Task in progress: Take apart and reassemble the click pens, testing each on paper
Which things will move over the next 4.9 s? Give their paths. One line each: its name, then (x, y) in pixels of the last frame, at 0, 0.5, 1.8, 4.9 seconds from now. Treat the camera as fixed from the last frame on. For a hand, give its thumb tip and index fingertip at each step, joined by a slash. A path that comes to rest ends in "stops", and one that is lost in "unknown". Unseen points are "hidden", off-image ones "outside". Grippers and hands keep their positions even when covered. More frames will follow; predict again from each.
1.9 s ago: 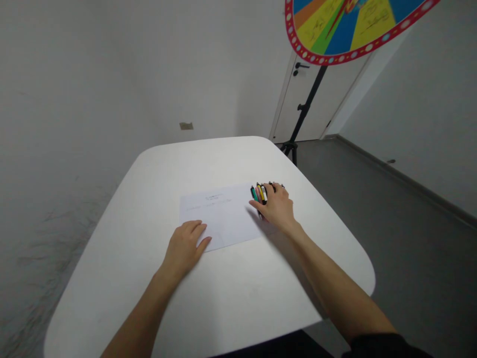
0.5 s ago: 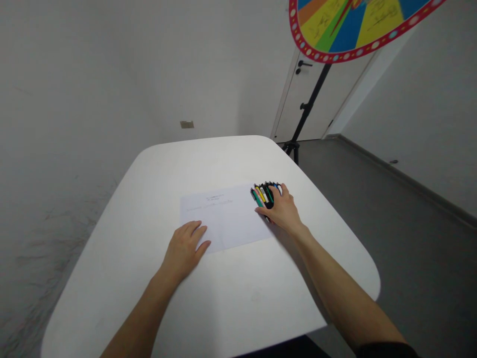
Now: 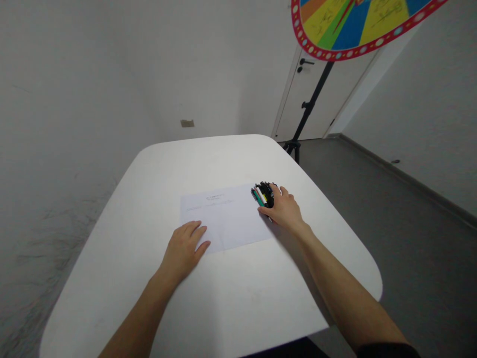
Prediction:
bunch of click pens: (264, 195) (264, 194) (144, 226) hidden
left hand: (208, 240)/(206, 229) (208, 240)/(208, 229) (159, 214)/(149, 208) outside
right hand: (262, 207)/(272, 185) (266, 205)/(270, 191) (192, 272)/(186, 247) unknown

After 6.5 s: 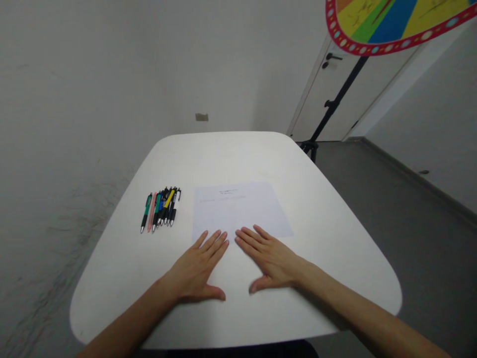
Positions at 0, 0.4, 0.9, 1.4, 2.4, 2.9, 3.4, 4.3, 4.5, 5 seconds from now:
yellow click pen: (168, 203) (168, 203) (168, 203) (167, 203) (248, 218) (247, 218) (249, 218) stops
left hand: (224, 304)/(230, 245) (225, 304)/(230, 244) (193, 226)/(190, 229) (164, 208)/(160, 209) (223, 223)/(223, 223) (220, 221)/(223, 233) (223, 222)/(223, 225) (222, 223)/(223, 218) stops
right hand: (248, 290)/(234, 240) (249, 292)/(234, 241) (250, 243)/(248, 244) (240, 221)/(239, 225) (238, 216)/(243, 220) (237, 217)/(238, 219) (235, 219)/(235, 219) (238, 217)/(236, 217) (237, 218)/(236, 217) (235, 221)/(240, 218)

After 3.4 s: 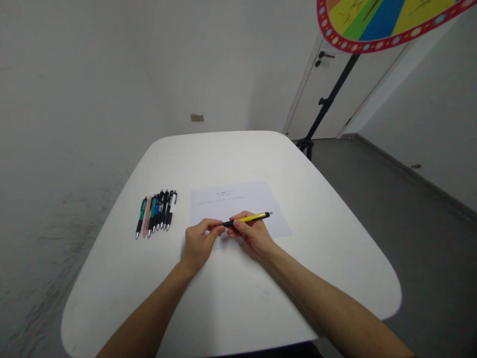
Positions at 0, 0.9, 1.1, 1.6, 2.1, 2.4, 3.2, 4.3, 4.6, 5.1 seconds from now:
yellow click pen: (247, 219) (247, 218) (247, 219) (250, 220) (253, 217) (253, 218) (251, 217) (250, 211) (252, 210) (256, 208)
silver pen tip cone: hidden (221, 223) (222, 223) (222, 222) (209, 219) (202, 221) stops
black rubber pen grip: (229, 223) (230, 222) (230, 222) (233, 221) (236, 219) (236, 220) (234, 221) (237, 217) (238, 216) (241, 214)
left hand: (220, 224)/(221, 227) (220, 225)/(221, 220) (220, 224)/(222, 224) (220, 225)/(221, 223) (209, 223)/(212, 220) (198, 225)/(203, 224) (203, 220)/(205, 212) (218, 225)/(219, 227) (216, 223)/(217, 225) (212, 222)/(213, 224)
right hand: (233, 221)/(233, 220) (235, 219)/(234, 219) (235, 219)/(234, 218) (233, 223)/(238, 219) (236, 220)/(243, 217) (236, 220)/(243, 217) (233, 221)/(240, 217) (233, 219)/(238, 214) (236, 215)/(237, 213) (240, 212)/(242, 211)

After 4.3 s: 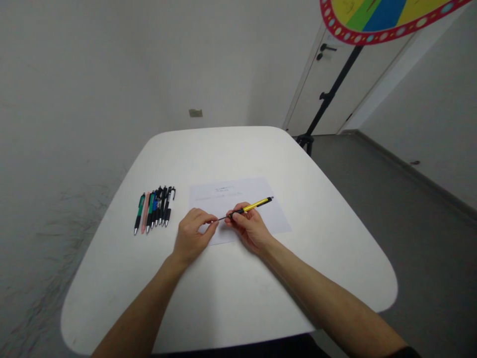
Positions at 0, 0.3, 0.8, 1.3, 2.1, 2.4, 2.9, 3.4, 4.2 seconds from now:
yellow click pen: (250, 207) (251, 206) (256, 204) (257, 204) (257, 204) (258, 204) (252, 206) (260, 204) (259, 203)
small pen spring: hidden hidden (216, 217) (208, 215) (206, 215) (206, 219) (206, 219) (206, 219) hidden
thin ink refill: (221, 219) (221, 218) (225, 214) (227, 213) (227, 214) (227, 213) (225, 217) (218, 210) (212, 210)
black rubber pen grip: (236, 213) (237, 212) (241, 210) (242, 209) (242, 209) (242, 209) (238, 211) (245, 207) (244, 208)
left hand: (217, 220)/(218, 223) (215, 219)/(216, 221) (211, 217)/(212, 220) (205, 218)/(204, 223) (205, 218)/(203, 224) (202, 212)/(203, 209) (218, 220)/(220, 219) (199, 211)/(200, 214) (210, 222)/(210, 230)
right hand: (233, 215)/(237, 210) (235, 211)/(237, 209) (239, 207)/(241, 207) (241, 206)/(243, 206) (240, 207)/(242, 205) (240, 207)/(242, 206) (235, 212)/(237, 208) (242, 206)/(244, 205) (241, 206)/(243, 204)

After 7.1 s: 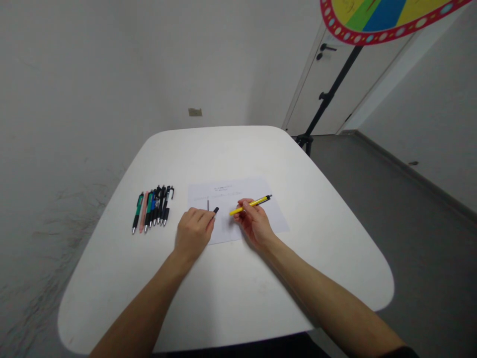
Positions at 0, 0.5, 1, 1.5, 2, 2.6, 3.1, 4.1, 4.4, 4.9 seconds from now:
yellow click pen: (250, 205) (249, 205) (247, 203) (237, 206) (240, 199) (254, 192) (246, 202) (239, 211) stops
black rubber pen grip: (215, 211) (216, 211) (226, 213) stops
left hand: (212, 217)/(215, 216) (218, 221)/(219, 220) (209, 215)/(209, 214) (199, 210)/(199, 209) (218, 225)/(219, 217) (245, 251)/(243, 226) (234, 243)/(235, 219) (198, 222)/(197, 203) (198, 223)/(197, 204) (208, 224)/(208, 208)
right hand: (243, 200)/(241, 203) (240, 202)/(241, 202) (236, 206)/(238, 197) (232, 212)/(230, 203) (234, 203)/(235, 193) (249, 193)/(251, 188) (243, 206)/(241, 196) (242, 209)/(242, 201) (246, 206)/(246, 198) (237, 214)/(237, 202)

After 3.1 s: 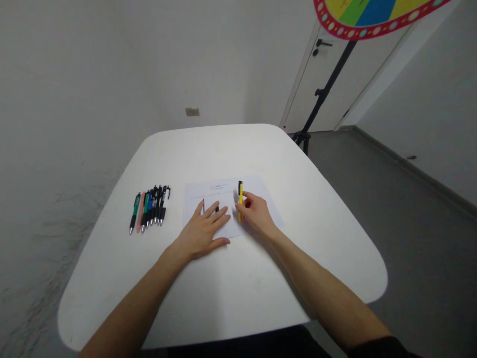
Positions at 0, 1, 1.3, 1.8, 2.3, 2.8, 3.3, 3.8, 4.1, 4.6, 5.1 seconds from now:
yellow click pen: (241, 201) (234, 209) (234, 210) (234, 209) (235, 208) (239, 205) (240, 202) (241, 201) stops
left hand: (229, 241)/(230, 218) (193, 221)/(191, 202) (193, 222)/(191, 204) (203, 223)/(203, 207) (226, 219)/(226, 209) (224, 216)/(225, 215) (225, 216)/(223, 219) (225, 217)/(224, 220) (228, 217)/(226, 220) (231, 218)/(234, 218) (224, 212)/(225, 212)
right hand: (237, 205)/(235, 194) (236, 208)/(236, 199) (240, 204)/(240, 196) (232, 213)/(232, 201) (234, 212)/(230, 206) (238, 211)/(233, 201) (240, 206)/(236, 198) (241, 201)/(239, 192) (240, 202)/(238, 193) (241, 201)/(240, 191) (236, 203)/(234, 200)

